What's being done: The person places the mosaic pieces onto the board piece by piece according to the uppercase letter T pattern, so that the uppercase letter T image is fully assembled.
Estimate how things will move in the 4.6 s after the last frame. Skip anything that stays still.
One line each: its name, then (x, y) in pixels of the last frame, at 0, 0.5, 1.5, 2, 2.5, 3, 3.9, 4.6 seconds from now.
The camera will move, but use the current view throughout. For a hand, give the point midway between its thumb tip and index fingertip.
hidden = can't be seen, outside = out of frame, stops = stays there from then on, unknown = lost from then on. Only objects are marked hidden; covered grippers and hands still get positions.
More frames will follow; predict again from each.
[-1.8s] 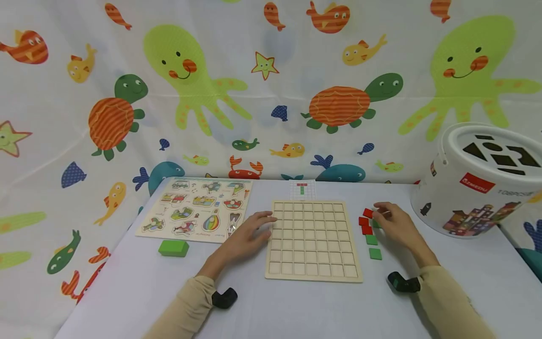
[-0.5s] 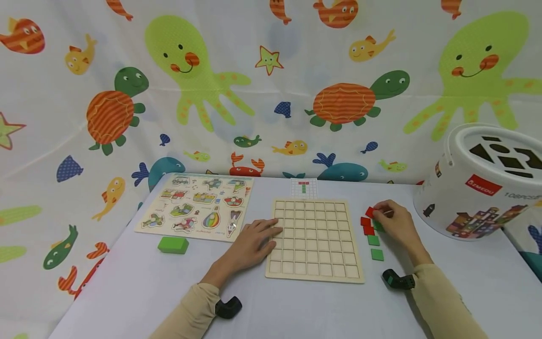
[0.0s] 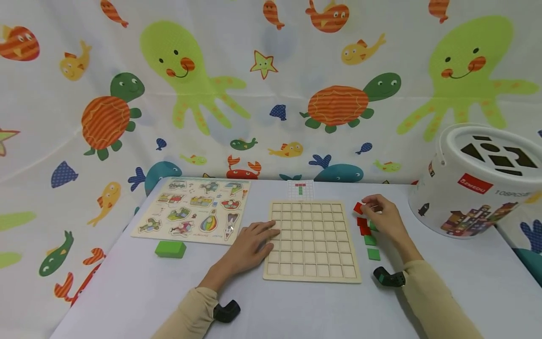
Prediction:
red square tile: (359, 208) (342, 208) (313, 211) (301, 212) (297, 214) stops
right hand: (359, 204) (342, 205) (312, 208) (300, 209) (294, 211) (293, 214) (307, 208) (329, 211)

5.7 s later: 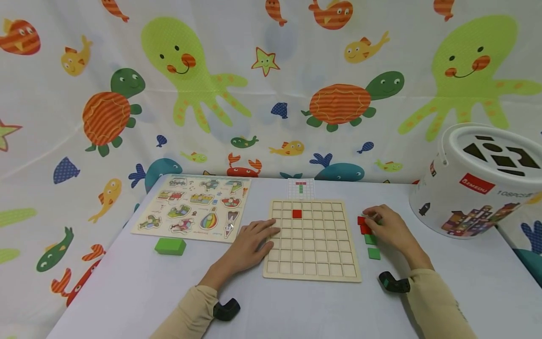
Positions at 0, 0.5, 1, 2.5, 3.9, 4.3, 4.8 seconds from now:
red square tile: (362, 220) (362, 220) (362, 220) (335, 213) (311, 212) stops
right hand: (361, 218) (360, 220) (361, 217) (333, 209) (309, 207) (307, 208) (305, 210)

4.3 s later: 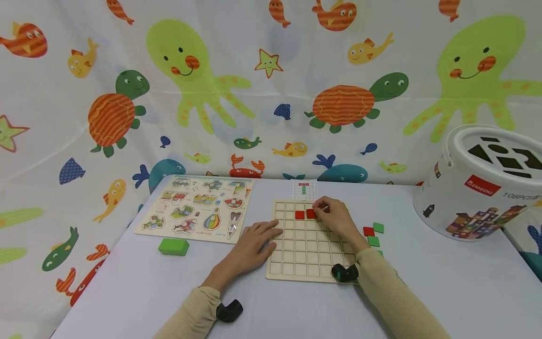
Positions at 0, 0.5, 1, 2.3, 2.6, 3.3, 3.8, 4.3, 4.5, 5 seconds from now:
right hand: (310, 209) (308, 211) (308, 214) (326, 212) (335, 213) (359, 225) (365, 230) stops

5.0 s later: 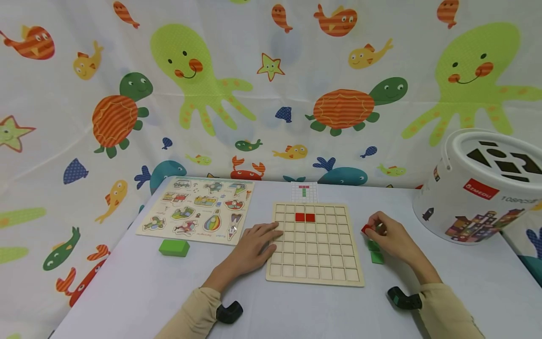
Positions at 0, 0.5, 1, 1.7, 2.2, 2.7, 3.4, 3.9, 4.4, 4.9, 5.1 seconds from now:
red square tile: (367, 230) (358, 226) (350, 224) (339, 220) (332, 219) (326, 216) (321, 218) stops
right hand: (364, 229) (356, 225) (346, 221) (337, 218) (330, 215) (323, 214) (318, 215) (318, 216) (319, 213) (336, 213) (340, 215)

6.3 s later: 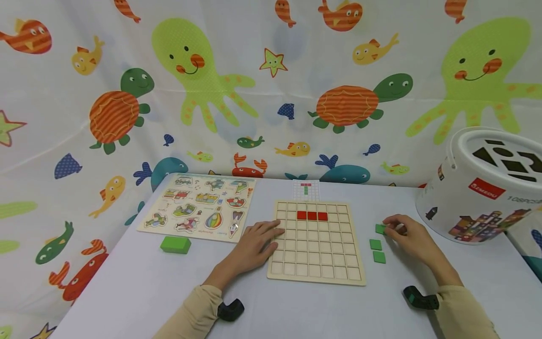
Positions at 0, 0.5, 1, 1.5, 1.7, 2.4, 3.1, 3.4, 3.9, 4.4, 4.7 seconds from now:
green square tile: (380, 229) (381, 228) (379, 228) (367, 227) (361, 225) (344, 223) (331, 224) (327, 224) (320, 224) (314, 225) (312, 226)
right hand: (381, 227) (382, 230) (382, 226) (369, 223) (361, 222) (343, 220) (330, 221) (326, 220) (318, 221) (313, 222) (311, 223)

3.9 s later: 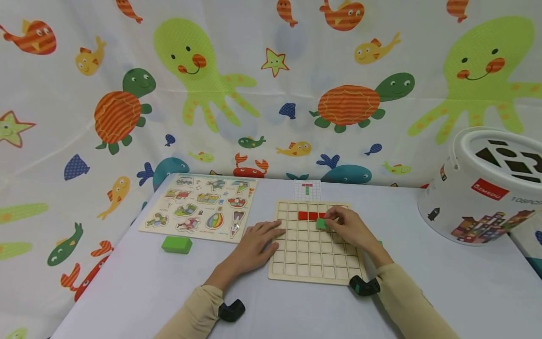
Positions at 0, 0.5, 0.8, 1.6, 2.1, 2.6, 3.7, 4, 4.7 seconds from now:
right hand: (320, 221) (315, 221) (313, 223) (312, 224) (318, 222) (334, 227) (367, 246) (375, 258) (377, 263)

